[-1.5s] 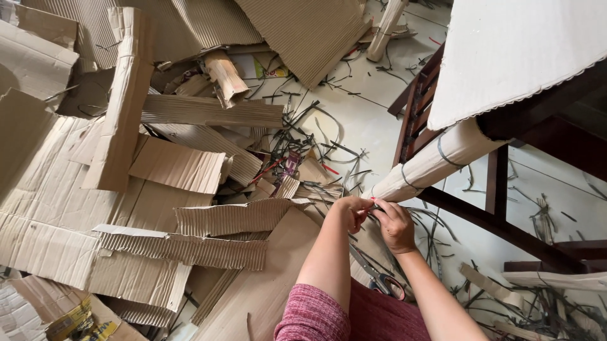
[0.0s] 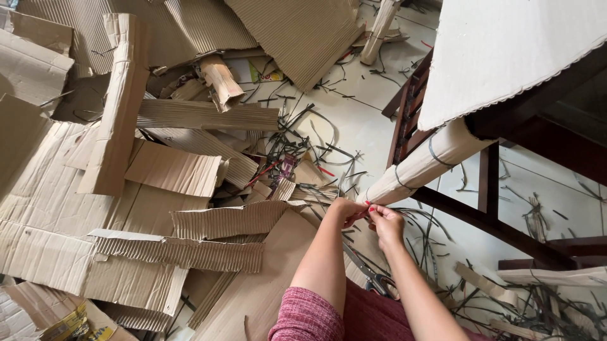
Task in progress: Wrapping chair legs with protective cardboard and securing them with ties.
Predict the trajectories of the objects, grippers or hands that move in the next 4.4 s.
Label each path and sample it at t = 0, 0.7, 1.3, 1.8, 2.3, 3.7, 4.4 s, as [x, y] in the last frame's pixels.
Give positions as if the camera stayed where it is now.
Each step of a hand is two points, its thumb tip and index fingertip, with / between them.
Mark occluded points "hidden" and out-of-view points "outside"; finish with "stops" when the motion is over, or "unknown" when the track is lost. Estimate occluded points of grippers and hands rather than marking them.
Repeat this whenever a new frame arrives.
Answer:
black-handled scissors: [370, 273] [370, 273] [358, 252] [378, 259] [384, 248] [395, 243] [399, 259]
left hand: [367, 209]/[362, 211] [345, 191]/[344, 196] [346, 195]/[343, 196] [390, 205]/[363, 191] [370, 210]/[358, 203] [350, 211]/[348, 213] [350, 194]/[350, 192]
right hand: [371, 208]/[372, 206] [385, 214]/[379, 217] [353, 264]/[363, 258] [370, 263]/[382, 267] [385, 265]/[393, 263] [389, 238]/[393, 258] [393, 255]/[396, 276]

